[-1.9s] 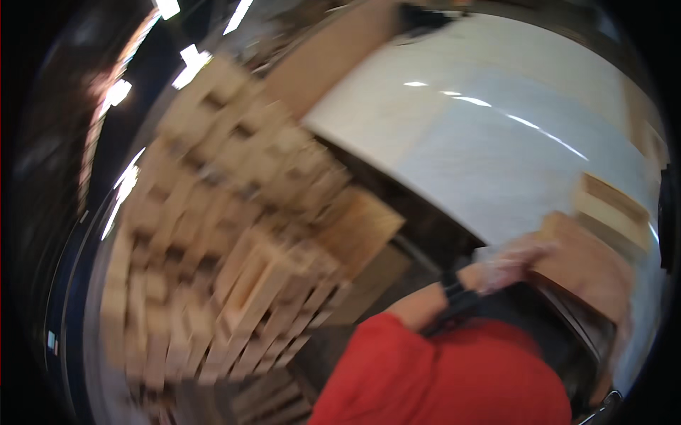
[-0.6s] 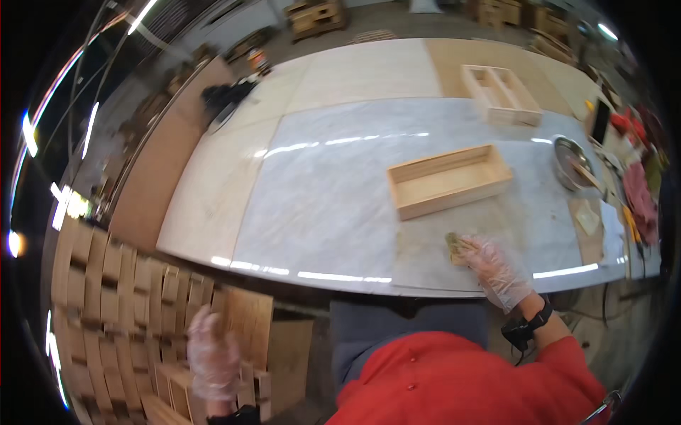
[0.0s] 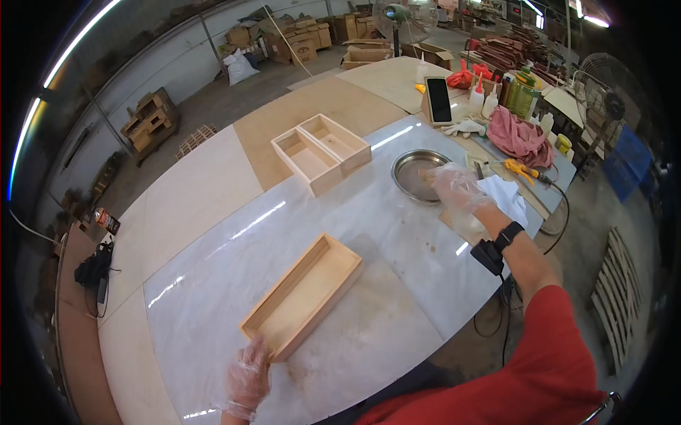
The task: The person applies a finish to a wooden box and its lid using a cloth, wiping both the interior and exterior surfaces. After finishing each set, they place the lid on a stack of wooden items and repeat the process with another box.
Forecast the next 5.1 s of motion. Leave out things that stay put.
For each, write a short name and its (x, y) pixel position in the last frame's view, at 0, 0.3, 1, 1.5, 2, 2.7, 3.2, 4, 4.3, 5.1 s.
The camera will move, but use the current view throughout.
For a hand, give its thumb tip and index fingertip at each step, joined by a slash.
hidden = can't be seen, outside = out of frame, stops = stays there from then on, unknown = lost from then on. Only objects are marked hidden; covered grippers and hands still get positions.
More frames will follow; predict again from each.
wooden box: (302, 296) (300, 294) (324, 316) (327, 311) (326, 314) (330, 308) stops
small greenish finishing cloth: (429, 177) (428, 181) (420, 207) (350, 226) (330, 231) (347, 221) (316, 296) (300, 371) (331, 375) (366, 220)
left hand: (265, 366)/(267, 348) (267, 365)/(273, 353) (324, 383)/(303, 359) (350, 369)/(320, 349) (348, 369)/(319, 352) (352, 369)/(321, 350) (349, 366)/(317, 351) (355, 373)/(327, 351) (353, 364)/(319, 348) (348, 364)/(317, 347)
right hand: (435, 185)/(431, 175) (437, 191)/(434, 182) (431, 217)/(422, 201) (351, 242)/(352, 241) (339, 249)/(331, 244) (355, 232)/(356, 228) (329, 322)/(321, 318) (323, 379)/(302, 380) (357, 387)/(341, 387) (371, 225)/(369, 219)

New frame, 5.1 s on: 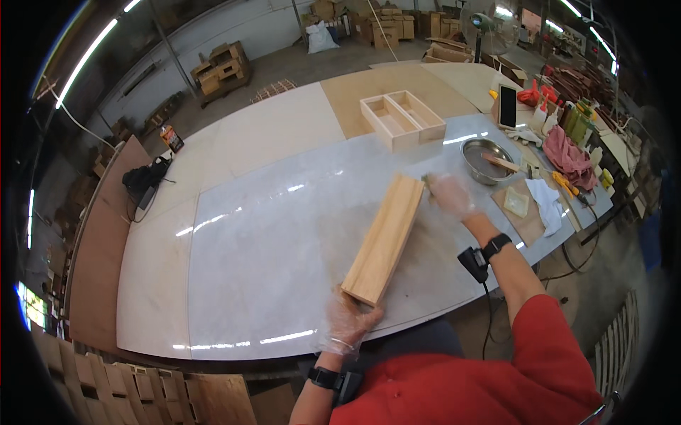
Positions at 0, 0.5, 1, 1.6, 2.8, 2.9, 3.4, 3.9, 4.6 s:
wooden box: (383, 240) (380, 247) (412, 190) (391, 215) (402, 221) (402, 209) (404, 206) (411, 206) (365, 263)
small greenish finishing cloth: (429, 184) (432, 217) (400, 216) (395, 171) (438, 178) (427, 229) (421, 222) (472, 195) (418, 230)
left hand: (383, 303)/(358, 282) (388, 293)/(347, 245) (422, 240)/(371, 194) (413, 248)/(373, 211) (409, 258)/(380, 222) (408, 255)/(376, 218) (409, 252)/(378, 215) (413, 244)/(382, 201) (338, 297)/(312, 237)
right hand: (433, 189)/(432, 183) (454, 232)/(443, 213) (432, 244)/(412, 220) (402, 200)/(394, 188) (447, 209)/(438, 182) (434, 251)/(426, 226) (428, 246)/(426, 220) (475, 207)/(468, 198) (434, 241)/(434, 229)

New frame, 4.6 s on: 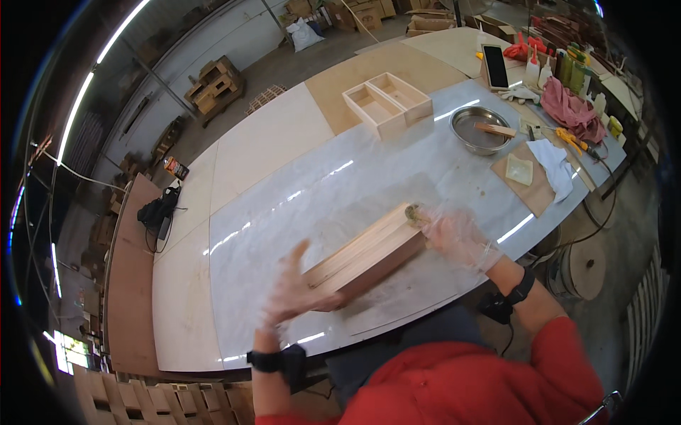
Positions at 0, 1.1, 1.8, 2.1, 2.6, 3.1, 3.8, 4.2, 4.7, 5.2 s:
wooden box: (365, 258) (366, 255) (388, 235) (391, 233) (377, 247) (375, 248) (385, 241) (382, 241) (387, 235) (354, 250)
small greenish finishing cloth: (415, 216) (380, 215) (317, 281) (327, 284) (399, 220) (399, 231) (354, 283) (341, 262) (324, 287) (356, 274)
left hand: (342, 294)/(310, 241) (368, 298)/(336, 284) (379, 301)/(362, 281) (382, 299)/(357, 276) (373, 299)/(343, 283) (371, 303)/(343, 285) (374, 298)/(346, 282) (374, 298)/(344, 279) (372, 301)/(361, 281) (353, 302)/(320, 279)
right hand: (433, 224)/(432, 213) (383, 237)/(382, 238) (340, 295)/(332, 291) (341, 297)/(337, 291) (407, 235)/(402, 225) (409, 233)/(398, 218) (370, 296)/(368, 292) (354, 280)/(342, 271) (340, 297)/(325, 291) (371, 303)/(357, 279)

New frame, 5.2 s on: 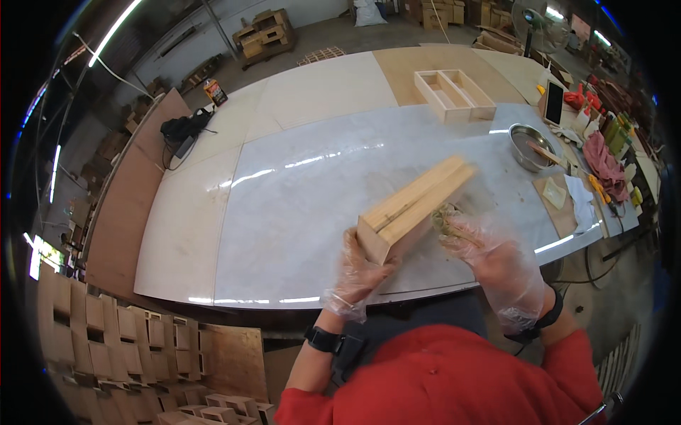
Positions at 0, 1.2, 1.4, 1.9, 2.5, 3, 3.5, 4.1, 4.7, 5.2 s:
wooden box: (415, 208) (431, 181) (441, 173) (432, 178) (440, 176) (435, 167) (422, 160) (433, 172) (434, 184) (421, 189)
small greenish finishing cloth: (445, 219) (435, 148) (438, 186) (439, 178) (449, 201) (438, 186) (433, 188) (466, 146) (485, 183) (481, 193)
left hand: (398, 259)/(369, 227) (443, 219)/(415, 179) (441, 221)/(420, 181) (423, 215)/(404, 182) (437, 215)/(411, 182) (428, 209)/(403, 176) (429, 205)/(405, 168) (439, 210)/(411, 175) (428, 223)/(408, 188) (413, 229)/(397, 187)
right hand: (451, 251)/(443, 224) (448, 183)/(439, 165) (449, 215)/(440, 196) (451, 209)/(448, 195) (453, 234)/(448, 207) (438, 222)/(431, 201) (456, 227)/(439, 194) (470, 182)/(469, 157) (483, 209)/(477, 185) (479, 216)/(471, 198)

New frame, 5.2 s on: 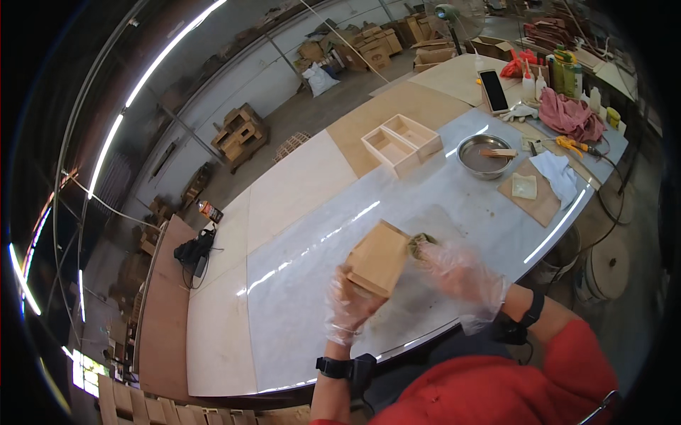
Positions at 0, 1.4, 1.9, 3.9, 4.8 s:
wooden box: (379, 258) (402, 294) (413, 276) (419, 269) (418, 272)
small greenish finishing cloth: (421, 245) (492, 159) (419, 256) (387, 318) (433, 266)
left hand: (386, 293)/(356, 267) (367, 352)/(333, 312) (404, 329)/(366, 299) (408, 321)/(375, 294) (404, 326)/(372, 298)
right hand: (426, 266)/(414, 254) (496, 165)/(494, 159) (428, 274)/(416, 262) (406, 320)/(400, 316) (437, 268)/(439, 267)

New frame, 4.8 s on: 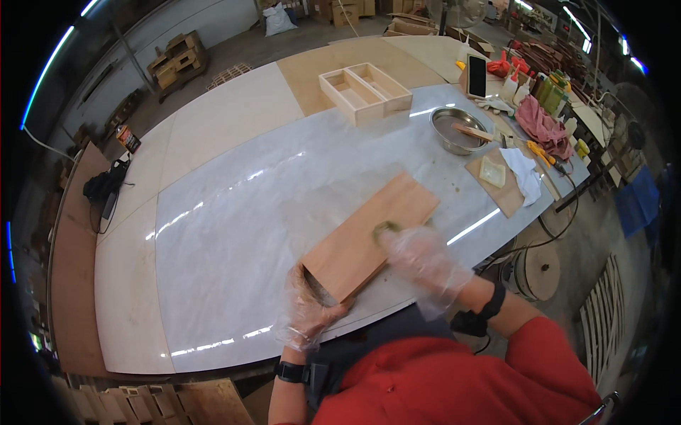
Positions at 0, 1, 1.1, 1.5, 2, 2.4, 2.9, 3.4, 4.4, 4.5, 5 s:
wooden box: (369, 237) (359, 241) (365, 239) (368, 236) (363, 236) (193, 374) outside hidden hidden hidden hidden
small greenish finishing cloth: (386, 233) (423, 201) (418, 182) (437, 195) (396, 202) (365, 207) (370, 210) (431, 200) (457, 220) (458, 220) (439, 191)
pale wooden box: (351, 96) (351, 96) (351, 96) (351, 96) (351, 96) (351, 96) (351, 96) (351, 96) (326, 101) (327, 100) (338, 211)
pale wooden box: (380, 88) (380, 88) (380, 88) (380, 88) (380, 88) (380, 88) (380, 88) (380, 88) (365, 103) (368, 107) (374, 257)
left hand: (349, 299)/(310, 261) (348, 302)/(308, 267) (347, 301)/(309, 265) (350, 300)/(313, 262) (331, 270)/(301, 245) (236, 391)/(188, 388) outside (160, 370)/(133, 354) (338, 127)/(333, 126) (333, 132)/(328, 129) (304, 270)/(305, 255)
right hand: (391, 236)/(393, 234) (423, 209)/(422, 201) (420, 196)/(418, 188) (435, 214)/(432, 203) (437, 195)/(433, 182) (369, 198)/(357, 200) (375, 210)/(362, 207) (429, 203)/(425, 196) (457, 227)/(452, 219) (459, 227)/(453, 218) (443, 192)/(436, 192)

